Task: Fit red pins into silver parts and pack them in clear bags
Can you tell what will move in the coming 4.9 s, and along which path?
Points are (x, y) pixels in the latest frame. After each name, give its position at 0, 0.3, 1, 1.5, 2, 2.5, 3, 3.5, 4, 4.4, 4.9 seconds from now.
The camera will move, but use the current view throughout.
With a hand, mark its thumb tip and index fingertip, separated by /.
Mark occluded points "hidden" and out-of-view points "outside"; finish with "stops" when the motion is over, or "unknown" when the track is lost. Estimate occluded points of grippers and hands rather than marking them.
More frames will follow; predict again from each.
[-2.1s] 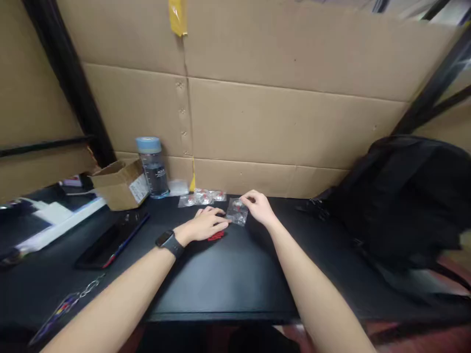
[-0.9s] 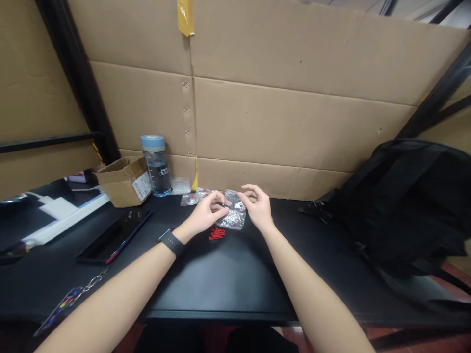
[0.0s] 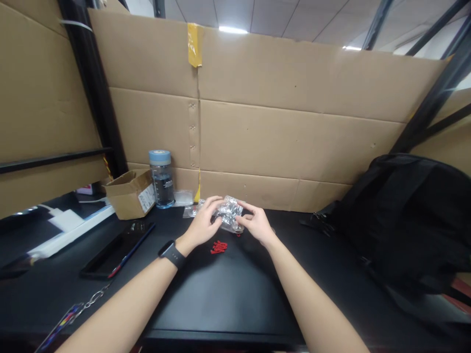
clear plastic bag: (230, 214) (229, 209) (183, 198) (185, 198) (185, 198) (185, 198) (185, 198) hidden hidden hidden hidden
round silver part: (236, 227) (236, 227) (236, 227) (238, 228) (238, 221) (242, 215) (267, 231) stops
red pin: hidden hidden hidden hidden (242, 221) (228, 228) hidden hidden hidden hidden hidden
left hand: (220, 217)/(229, 204) (226, 220)/(233, 218) (190, 208)/(190, 206) (190, 205)/(189, 200) (227, 223)/(228, 221) (225, 228)/(224, 231) (226, 237)/(228, 235) (222, 230)/(234, 231) (228, 231)/(231, 231) (225, 230)/(224, 232) (222, 223)/(222, 225)
right hand: (235, 217)/(237, 203) (234, 218)/(235, 202) (238, 221)/(234, 210) (235, 235)/(233, 228) (237, 231)/(236, 214) (241, 224)/(239, 211) (267, 236)/(266, 229) (255, 222)/(252, 217) (236, 233)/(232, 232) (230, 233)/(228, 233) (234, 229)/(233, 230)

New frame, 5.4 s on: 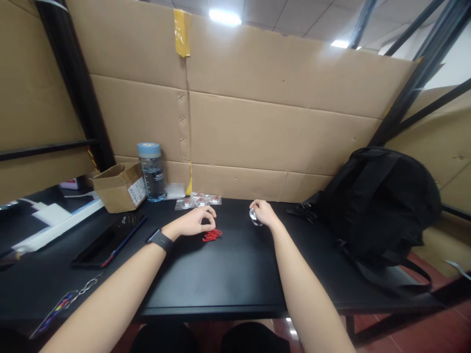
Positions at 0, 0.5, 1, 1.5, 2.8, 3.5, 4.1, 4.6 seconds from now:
clear plastic bag: (214, 199) (214, 199) (214, 199) (214, 199) (229, 212) (236, 202) (232, 198) (228, 199)
left hand: (216, 226)/(214, 229) (212, 227)/(211, 230) (216, 221)/(212, 224) (216, 218)/(216, 221) (218, 224)/(222, 221) (217, 224)/(222, 222) (220, 217)/(230, 202) (220, 210)/(227, 209)
right hand: (255, 208)/(249, 209) (257, 213)/(252, 214) (252, 212)/(248, 212) (216, 215)/(217, 206) (233, 204)/(228, 209) (242, 196)/(238, 199) (241, 191)/(242, 186) (230, 203)/(236, 189)

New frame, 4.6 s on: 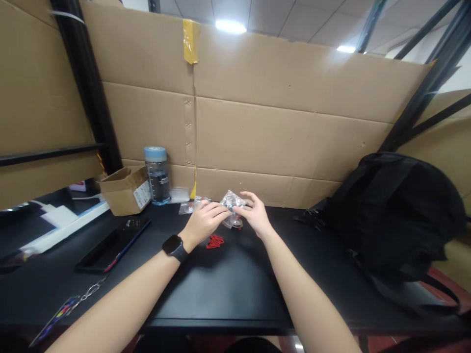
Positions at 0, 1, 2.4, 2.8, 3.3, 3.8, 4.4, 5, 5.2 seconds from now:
clear plastic bag: (233, 205) (180, 195) (181, 194) (182, 193) (182, 194) (182, 194) hidden hidden hidden
round silver part: (236, 223) (236, 223) (235, 222) (234, 219) (225, 213) (234, 212) (262, 225) hidden hidden
red pin: hidden hidden hidden (236, 217) (231, 213) (220, 219) (218, 237) hidden hidden
left hand: (224, 215)/(231, 215) (172, 208)/(181, 202) (176, 204)/(181, 197) (183, 202)/(186, 197) (222, 216)/(224, 216) (216, 221)/(216, 224) (212, 238)/(215, 238) (217, 224)/(220, 226) (221, 220)/(225, 221)
right hand: (234, 209)/(241, 194) (237, 213)/(235, 210) (235, 224)/(233, 221) (232, 223)/(231, 215) (223, 221)/(224, 210) (232, 220)/(232, 208) (263, 228)/(261, 220) (245, 231)/(239, 227) (232, 225)/(229, 225)

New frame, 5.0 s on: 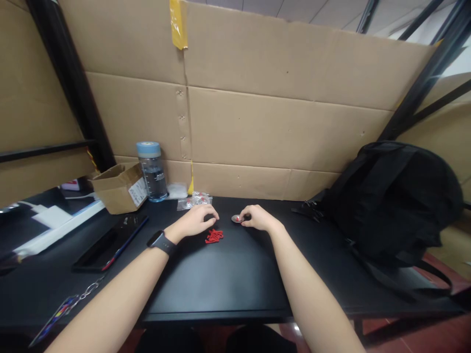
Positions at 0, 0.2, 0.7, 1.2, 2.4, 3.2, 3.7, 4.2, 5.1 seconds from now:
clear plastic bag: (204, 200) (204, 200) (204, 200) (204, 200) (220, 213) (232, 211) (229, 210) (233, 208) (223, 196)
round silver part: (237, 219) (230, 218) (224, 220) (259, 216) (262, 219) stops
red pin: hidden (228, 221) (225, 223) (219, 233) hidden hidden hidden hidden hidden
left hand: (215, 219)/(219, 221) (220, 215)/(224, 215) (220, 217)/(219, 219) (216, 232)/(216, 234) (217, 218)/(224, 202) (221, 221)/(227, 210) (222, 222)/(227, 219) (220, 218)/(224, 215) (220, 209)/(225, 208)
right hand: (244, 224)/(238, 221) (231, 219)/(227, 220) (225, 223)/(225, 222) (260, 211)/(259, 215) (224, 221)/(221, 214) (236, 204)/(233, 205) (233, 199)/(231, 199) (243, 192)/(240, 192) (229, 203)/(232, 194)

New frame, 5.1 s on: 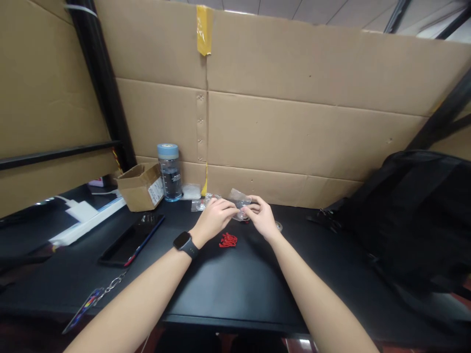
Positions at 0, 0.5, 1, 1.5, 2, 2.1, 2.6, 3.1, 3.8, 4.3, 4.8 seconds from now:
clear plastic bag: (239, 201) (204, 192) (192, 192) (193, 191) (194, 191) (194, 191) hidden hidden hidden hidden hidden
round silver part: (241, 216) (241, 216) (242, 214) (241, 216) (239, 208) (238, 211) (244, 216) (274, 224) (273, 225) hidden hidden
red pin: hidden hidden hidden hidden (243, 208) (241, 213) (234, 220) (231, 234) hidden hidden hidden
red pin: hidden hidden hidden hidden hidden hidden hidden (247, 220) (247, 220) (244, 225) (241, 230)
left hand: (234, 213)/(239, 213) (203, 193)/(207, 191) (200, 200)/(199, 200) (199, 197)/(199, 193) (236, 214)/(236, 210) (235, 213)/(236, 214) (231, 221)/(229, 223) (228, 231)/(227, 233) (229, 224)/(231, 223) (230, 220)/(232, 221) (238, 225)/(239, 226)
right hand: (243, 208)/(246, 199) (244, 209)/(245, 193) (246, 219)/(244, 210) (241, 221)/(240, 217) (237, 216)/(241, 205) (235, 220)/(240, 206) (243, 224)/(244, 209) (273, 228)/(273, 220) (274, 233)/(271, 222) (249, 221)/(245, 221) (242, 223)/(240, 222)

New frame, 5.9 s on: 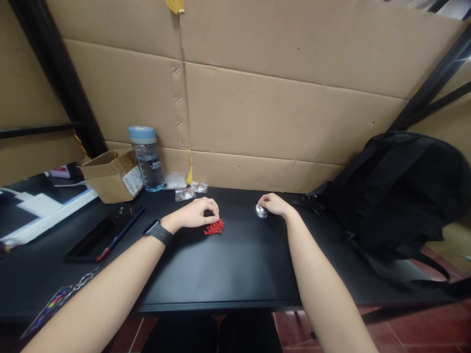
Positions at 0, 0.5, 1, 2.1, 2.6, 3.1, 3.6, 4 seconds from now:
clear plastic bag: (185, 194) (205, 201) (225, 208) (235, 203) (238, 196) (233, 189) (227, 189) (227, 192)
left hand: (219, 220)/(218, 222) (196, 204)/(195, 192) (212, 211)/(225, 200) (207, 213)/(228, 212) (209, 213)/(227, 212) (214, 199)/(222, 185) (223, 202)/(222, 208) (221, 205)/(222, 210)
right hand: (261, 206)/(259, 208) (259, 200)/(258, 202) (228, 222)/(224, 211) (246, 193)/(244, 184) (246, 189)/(245, 181) (250, 182)/(251, 176) (237, 191)/(239, 181) (235, 194)/(241, 187)

